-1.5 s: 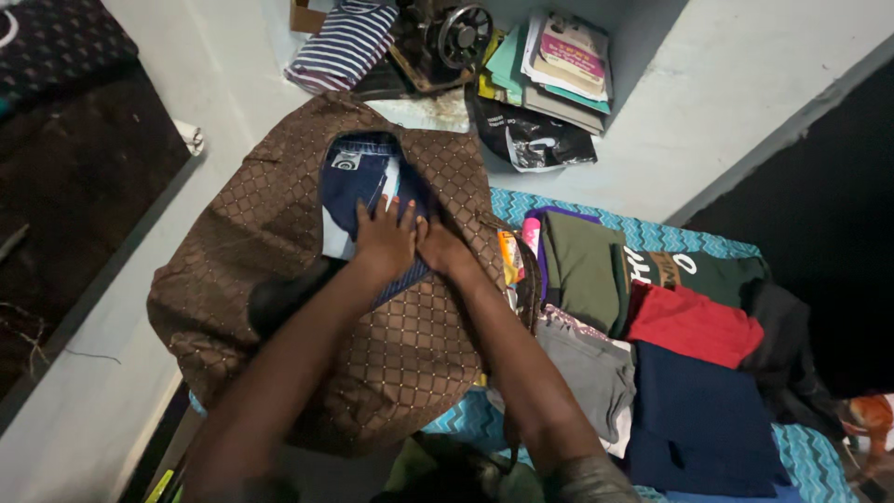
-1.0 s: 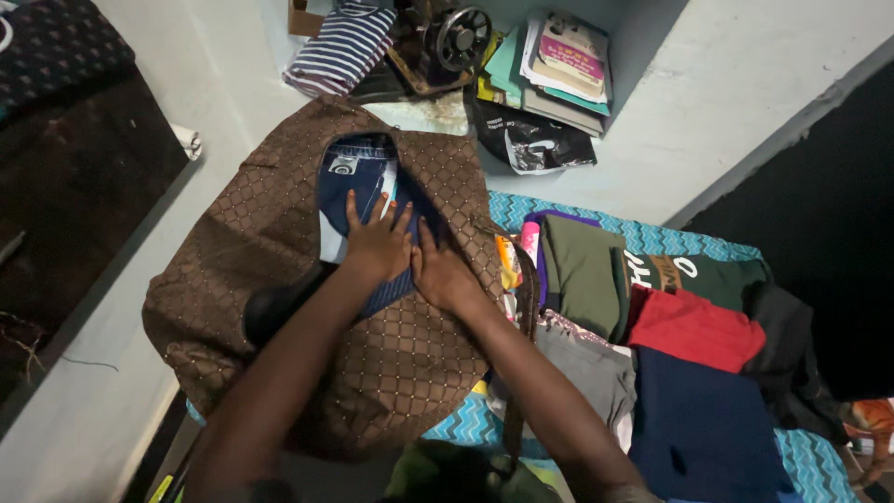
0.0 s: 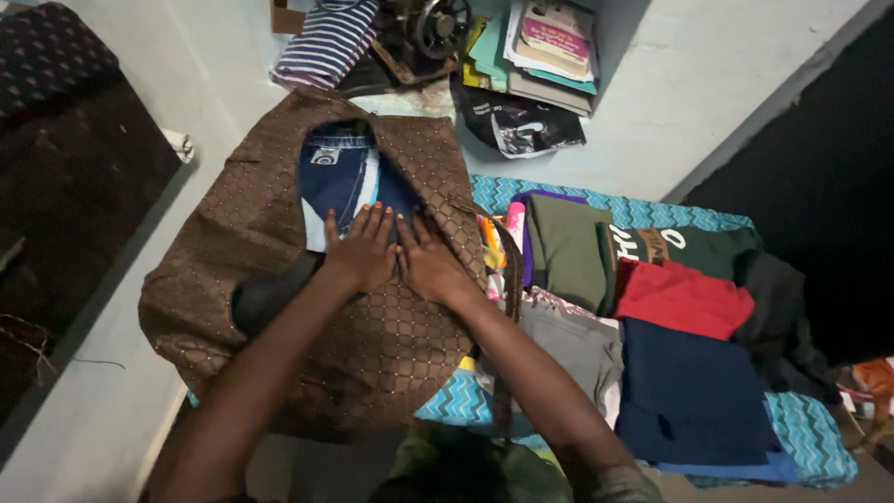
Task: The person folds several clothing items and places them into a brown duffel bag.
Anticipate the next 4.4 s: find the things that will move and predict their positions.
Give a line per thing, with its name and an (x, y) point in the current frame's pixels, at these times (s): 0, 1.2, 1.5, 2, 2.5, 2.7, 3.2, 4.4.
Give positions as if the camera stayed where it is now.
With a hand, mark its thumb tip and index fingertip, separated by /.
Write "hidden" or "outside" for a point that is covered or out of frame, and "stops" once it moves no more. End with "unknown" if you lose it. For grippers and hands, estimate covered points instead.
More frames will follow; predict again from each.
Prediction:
navy blue trousers: (691, 394) (691, 394) (691, 394) (687, 414) (702, 368) (697, 370) (683, 370) (689, 376)
left hand: (392, 246)/(387, 211) (611, 347)/(628, 296) (668, 428)/(667, 349) (651, 390)/(681, 373) (658, 250)/(644, 214) (645, 251)/(649, 225) (655, 428)/(692, 386) (671, 388)/(678, 337)
right hand: (398, 249)/(404, 217) (619, 349)/(644, 296) (684, 373)/(715, 332) (699, 392)/(702, 356) (802, 316)/(837, 287) (784, 316)/(819, 292) (698, 467)/(703, 389) (701, 397)/(715, 350)

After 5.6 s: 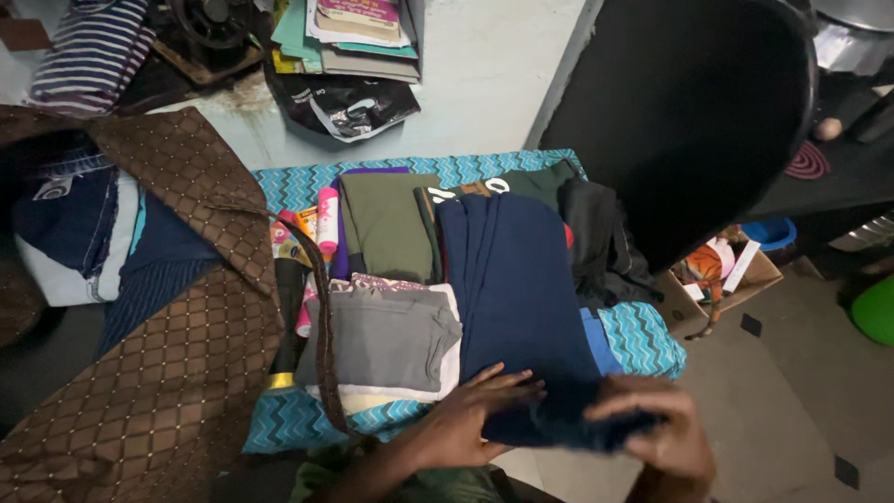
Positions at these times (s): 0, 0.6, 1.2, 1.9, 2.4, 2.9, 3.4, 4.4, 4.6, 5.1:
navy blue trousers: (522, 321) (511, 303) (508, 298) (511, 301) (520, 324) (528, 354) (525, 312) stops
left hand: (517, 450)/(541, 392) (499, 367)/(499, 364) (498, 366)/(491, 377) (501, 377)/(491, 369) (490, 476)/(478, 366) (484, 392)/(524, 369) (487, 342)/(490, 335) (488, 352)/(459, 311) (511, 366)/(473, 303) (525, 313)/(485, 257)
right hand: (629, 447)/(599, 416) (522, 288)/(556, 290) (496, 322)/(509, 272) (542, 416)/(511, 334) (584, 424)/(539, 365) (589, 457)/(563, 410) (535, 277)/(557, 255) (484, 304)/(485, 260) (489, 309)/(487, 264) (498, 305)/(506, 260)

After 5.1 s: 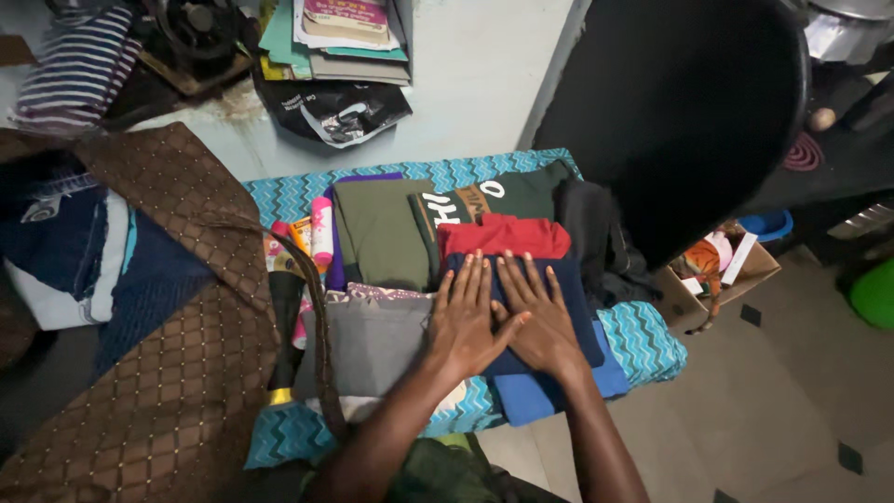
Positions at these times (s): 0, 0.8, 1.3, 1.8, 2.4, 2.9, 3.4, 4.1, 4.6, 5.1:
navy blue trousers: (520, 312) (526, 316) (526, 316) (526, 316) (497, 292) (431, 326) (425, 327) (419, 323) (419, 331) (424, 330)
left hand: (524, 316)/(482, 260) (539, 355)/(517, 292) (531, 375)/(503, 302) (494, 365)/(503, 322) (478, 362)/(441, 301) (368, 321)/(393, 308) (378, 301)/(407, 302) (339, 298)/(363, 275) (379, 297)/(409, 299) (368, 295)/(403, 296)
right hand: (496, 308)/(503, 262) (550, 321)/(568, 277) (531, 332)/(547, 294) (529, 375)/(533, 319) (549, 319)/(529, 271) (463, 296)/(460, 282) (459, 288)/(480, 252) (325, 353)/(334, 291) (393, 308)/(417, 255) (392, 331)/(414, 266)

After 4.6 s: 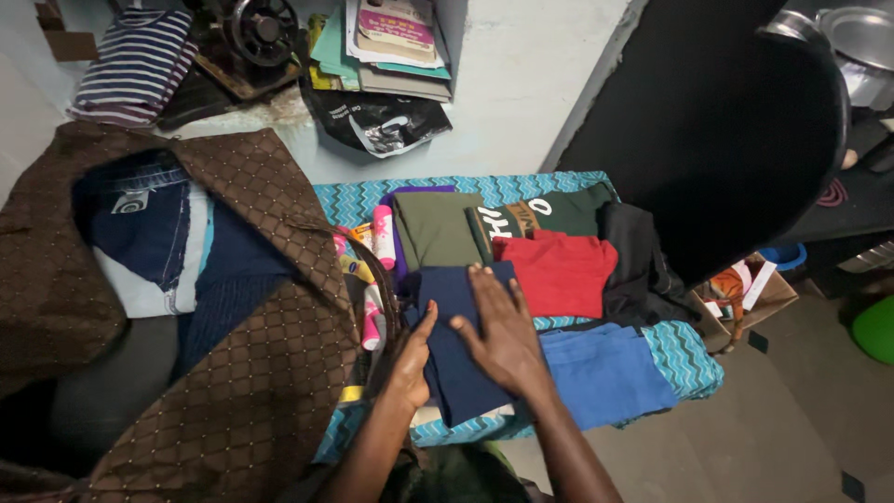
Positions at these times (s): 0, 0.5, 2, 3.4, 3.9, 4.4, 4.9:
left hand: (431, 307)/(456, 311) (424, 305)/(452, 307) (442, 318)/(451, 313) (435, 295)/(445, 287) (452, 342)/(437, 323) (474, 386)/(453, 383) (488, 422)/(460, 377)
right hand: (454, 318)/(477, 268) (455, 340)/(478, 279) (444, 409)/(440, 347) (455, 307)/(451, 276) (446, 292)/(448, 274) (443, 289)/(446, 272) (418, 302)/(427, 283)

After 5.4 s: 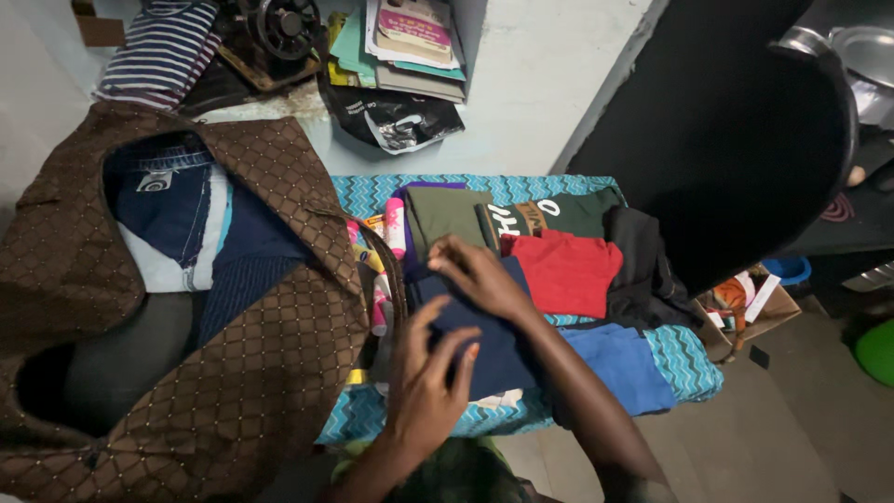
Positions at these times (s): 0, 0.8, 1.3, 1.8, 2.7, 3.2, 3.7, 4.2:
navy blue trousers: (471, 331) (479, 329) (482, 329) (477, 325) (475, 325) (478, 334) (453, 342) (272, 308)
left hand: (473, 351)/(469, 333) (485, 348)/(476, 292) (492, 366)/(469, 284) (497, 341)/(491, 290) (463, 325)/(436, 264) (451, 335)/(402, 281) (423, 360)/(406, 326) (236, 309)/(222, 308)
right hand: (431, 265)/(435, 254) (519, 366)/(538, 350) (555, 366)/(561, 352) (506, 336)/(505, 297) (504, 293)/(528, 269) (498, 321)/(507, 301) (486, 363)/(492, 315) (309, 278)/(327, 223)

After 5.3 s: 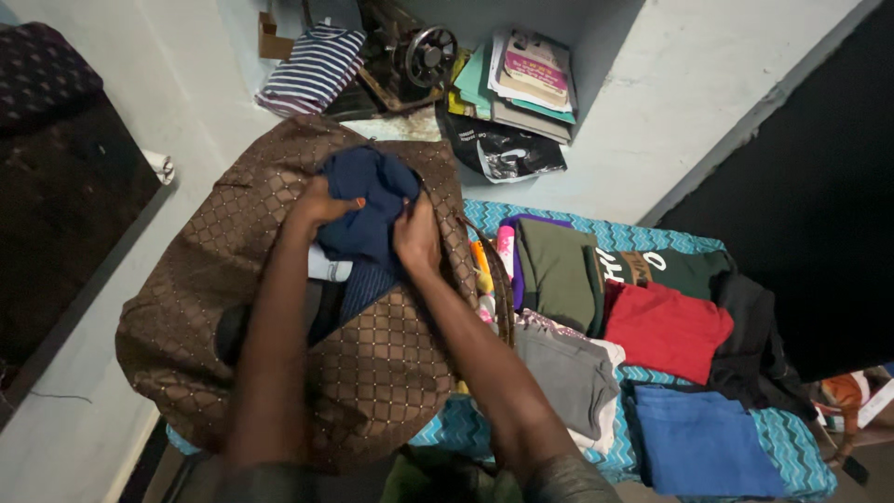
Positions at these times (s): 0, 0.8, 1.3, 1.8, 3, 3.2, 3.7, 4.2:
navy blue trousers: (369, 205) (371, 213) (375, 214) (367, 214) (330, 225) stops
left hand: (364, 206)/(345, 191) (373, 198)/(367, 190) (394, 224)/(391, 187) (408, 239)/(397, 193) (407, 376)/(393, 321) (391, 341)/(384, 307) (391, 306)/(415, 264) (369, 317)/(374, 290)
right hand: (407, 205)/(419, 192) (423, 211)/(422, 196) (404, 202)/(408, 200) (385, 190)/(409, 190) (414, 303)/(393, 276) (428, 299)/(410, 289) (434, 351)/(422, 352) (430, 363)/(409, 348)

